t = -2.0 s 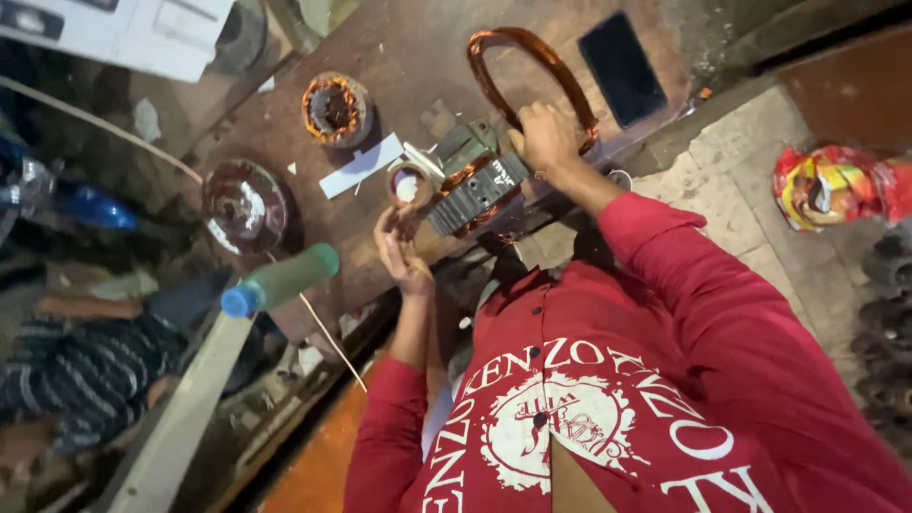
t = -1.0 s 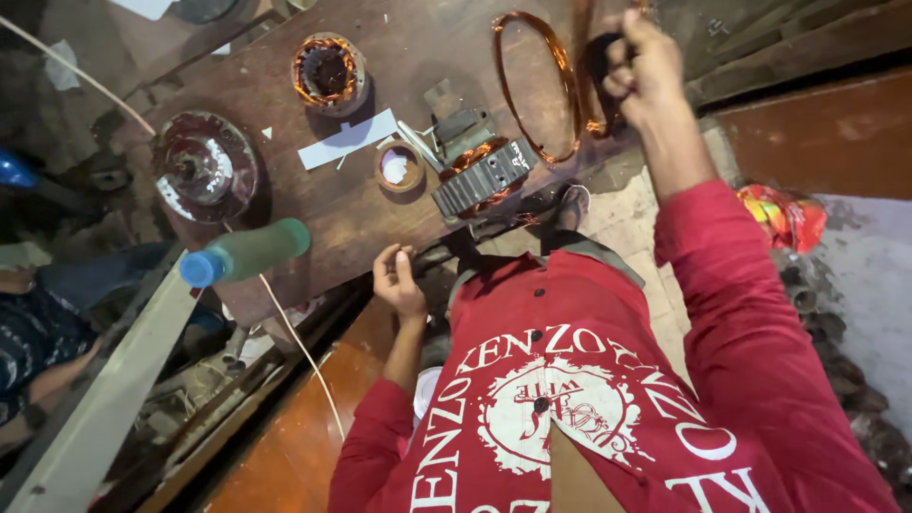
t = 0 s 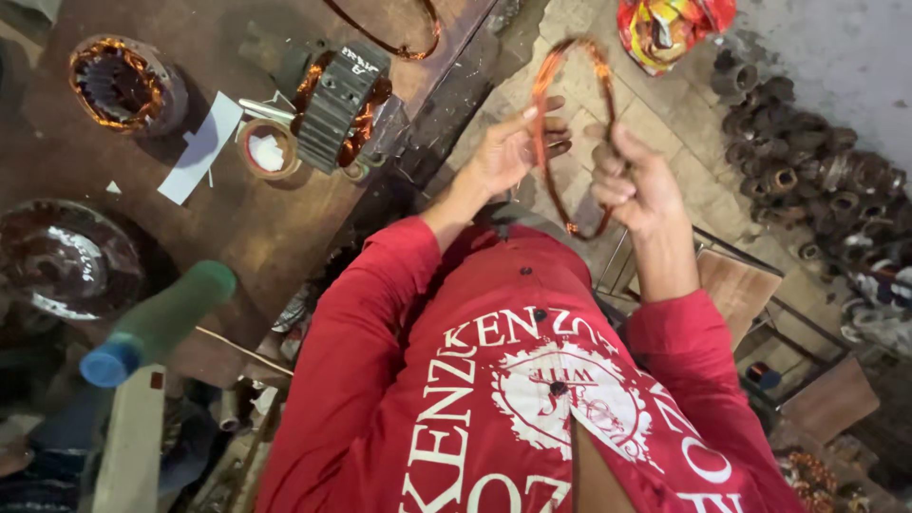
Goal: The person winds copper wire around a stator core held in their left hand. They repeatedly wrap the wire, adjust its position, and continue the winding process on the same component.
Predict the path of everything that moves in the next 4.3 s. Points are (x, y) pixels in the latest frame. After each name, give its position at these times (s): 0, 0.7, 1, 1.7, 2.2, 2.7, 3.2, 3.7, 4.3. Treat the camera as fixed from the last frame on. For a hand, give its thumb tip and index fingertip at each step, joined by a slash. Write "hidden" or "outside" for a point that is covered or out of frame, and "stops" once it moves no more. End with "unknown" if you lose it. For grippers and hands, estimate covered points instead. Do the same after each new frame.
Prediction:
copper wire coil: (576, 137) (540, 196) (506, 201) (451, 205) (467, 191) (389, 134) (392, 154) (387, 154) (367, 176)
grey ribbed stator core with white lettering: (339, 107) (339, 107) (339, 107) (339, 107) (339, 107) (339, 107) (308, 87) (324, 93) (325, 85)
left hand: (534, 115)/(565, 109) (455, 218)/(463, 219) (441, 188)/(452, 205) (399, 200)/(419, 225) (365, 207)/(388, 221) (224, 29)/(212, 19) (270, 97)/(294, 89) (298, 108)/(317, 100) (307, 103)/(313, 87)
right hand: (625, 126)/(596, 134) (623, 151)/(596, 123) (556, 156)/(532, 145) (521, 112)/(538, 70) (424, 262)/(394, 200) (378, 161)/(388, 108) (331, 153)/(359, 93) (381, 118)/(384, 100) (373, 125)/(371, 113)

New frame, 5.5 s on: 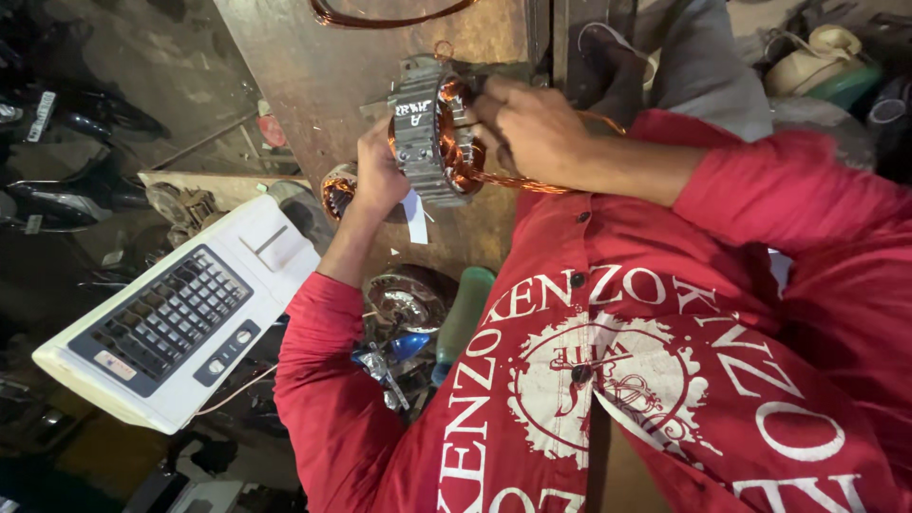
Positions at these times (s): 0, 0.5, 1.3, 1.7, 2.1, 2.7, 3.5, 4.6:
copper wire coil: (530, 171) (515, 171) (510, 156) (496, 160) stops
small white insulation paper piece: hidden hidden hidden (419, 210) (444, 231) (486, 198) (467, 127) (467, 123)
left hand: (433, 154)/(432, 140) (407, 153)/(401, 128) (440, 172)/(446, 160) (424, 215)/(412, 212) (448, 237)/(443, 217) (448, 218)/(444, 218) (430, 125)/(383, 81) (417, 129)/(382, 94)
right hand: (485, 135)/(485, 122) (496, 141)/(478, 124) (500, 121)/(486, 113) (481, 198)/(471, 194) (460, 249)/(439, 232) (504, 191)/(494, 181) (476, 132)/(473, 119) (492, 129)/(488, 106)

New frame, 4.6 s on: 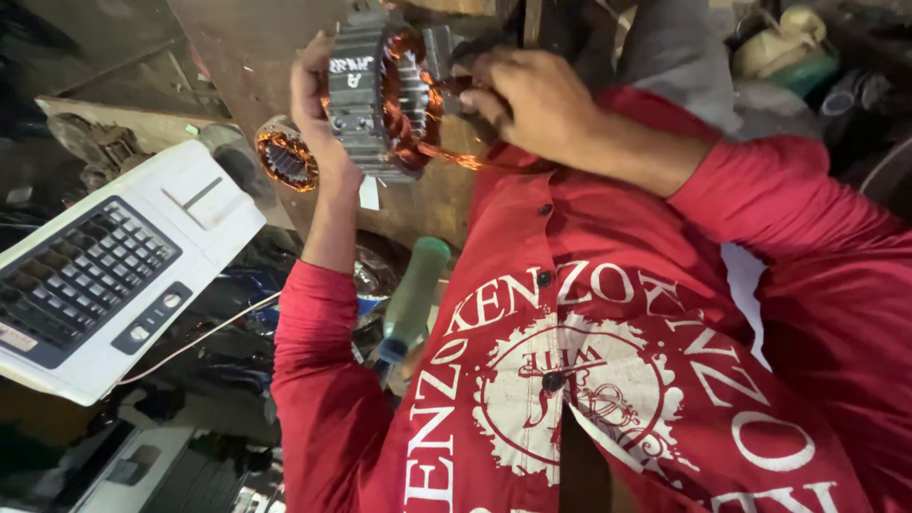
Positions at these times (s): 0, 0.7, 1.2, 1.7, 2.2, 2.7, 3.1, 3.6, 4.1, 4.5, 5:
copper wire coil: (482, 154) (482, 154) (499, 138) (492, 149) (470, 161) (470, 161) (470, 161) (470, 161) (470, 161) (481, 141) (524, 50)
grey ribbed stator core with white lettering: (373, 97) (375, 92) (382, 91) (385, 86) (383, 89) (385, 91) (387, 93) (381, 81) (368, 93) (386, 92) (409, 78)
left hand: (375, 86)/(332, 37) (371, 99)/(361, 78) (389, 98)/(374, 69) (386, 94)/(377, 69) (389, 102)/(379, 93) (386, 93)/(378, 77) (388, 85)/(375, 67) (378, 92)/(362, 59) (355, 92)/(337, 74) (346, 77)/(321, 62) (385, 93)/(369, 61)
right hand: (466, 96)/(462, 67) (454, 94)/(451, 80) (454, 61)/(413, 59) (458, 104)/(470, 93) (451, 85)/(447, 67) (467, 106)/(448, 77) (454, 93)/(450, 73) (473, 103)/(442, 91) (466, 129)/(430, 95) (496, 176)/(479, 123) (598, 86)/(581, 48)

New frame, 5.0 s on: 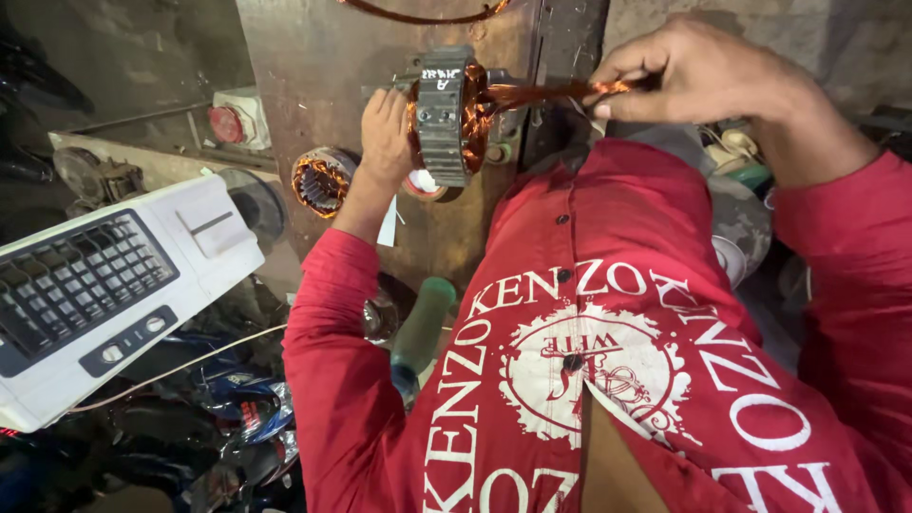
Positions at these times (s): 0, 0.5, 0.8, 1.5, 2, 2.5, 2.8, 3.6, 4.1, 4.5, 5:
copper wire coil: (553, 93) (544, 107) (553, 111) (566, 95) (540, 83) (544, 78) (558, 88) (586, 69) (589, 72) (583, 76) (575, 71)
grey ribbed stator core with white lettering: (446, 120) (444, 114) (445, 114) (443, 123) (434, 113) (427, 101) (435, 112) (452, 114) (455, 115) (452, 109) (449, 109)
left hand: (425, 129)/(418, 100) (436, 128)/(431, 99) (442, 130)/(439, 96) (439, 138)/(435, 121) (425, 131)/(427, 122) (423, 125)/(423, 116) (430, 127)/(430, 108) (448, 112)/(453, 100) (453, 118)/(455, 99) (437, 121)/(433, 98) (435, 123)/(432, 102)
right hand: (610, 120)/(595, 95) (604, 124)/(591, 113) (611, 126)/(590, 107) (529, 187)/(498, 164) (499, 140)/(473, 124) (507, 154)/(458, 126) (516, 161)/(487, 140) (503, 105)/(483, 80) (510, 101)/(492, 85) (507, 101)/(492, 82) (498, 104)/(494, 88)

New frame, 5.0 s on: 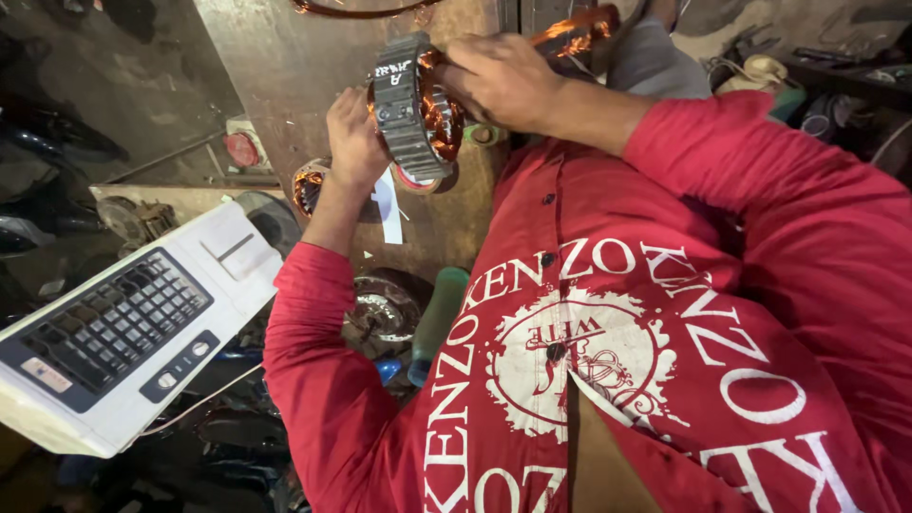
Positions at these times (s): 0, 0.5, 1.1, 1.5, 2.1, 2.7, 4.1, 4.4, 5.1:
small white insulation paper piece: hidden hidden hidden hidden (426, 214) (445, 98) (448, 69) (449, 70) (431, 86)
left hand: (408, 123)/(399, 104) (370, 140)/(363, 125) (434, 172)/(408, 163) (424, 164)/(417, 158) (433, 216)/(422, 194) (356, 104)/(319, 74) (407, 64)/(410, 44) (418, 83)/(409, 52) (396, 101)/(390, 73)
right hand: (464, 94)/(456, 78) (459, 102)/(451, 92) (498, 118)/(486, 117) (494, 119)/(484, 117) (443, 222)/(423, 203) (476, 87)/(458, 83) (465, 87)/(467, 77) (468, 83)/(461, 72) (466, 97)/(433, 85)

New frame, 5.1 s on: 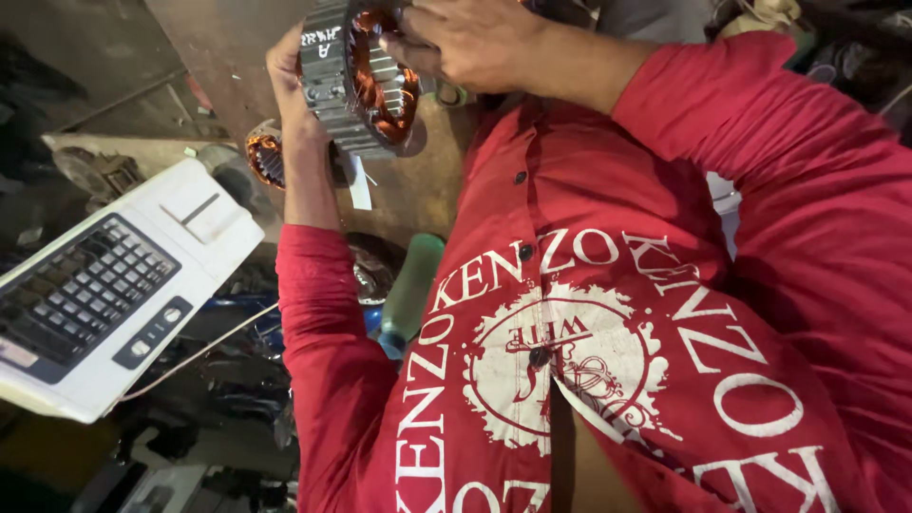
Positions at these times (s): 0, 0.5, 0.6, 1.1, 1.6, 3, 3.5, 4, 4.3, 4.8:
copper wire coil: outside outside outside (497, 25) (450, 39) (471, 1) outside outside outside (480, 50)
grey ribbed stator core with white lettering: (349, 78) (354, 123) (351, 115) (344, 133) (348, 115) (363, 104) stops
left hand: (345, 59)/(335, 23) (360, 94)/(336, 53) (355, 88)/(336, 49) (346, 97)/(336, 70) (356, 95)/(333, 70) unknown
right hand: (427, 57)/(388, 41) (396, 74)/(368, 19) (391, 67)/(368, 14) (386, 82)/(384, 54) (455, 55)/(474, 52) outside outside (574, 79)/(536, 61) outside (510, 75)/(475, 121)

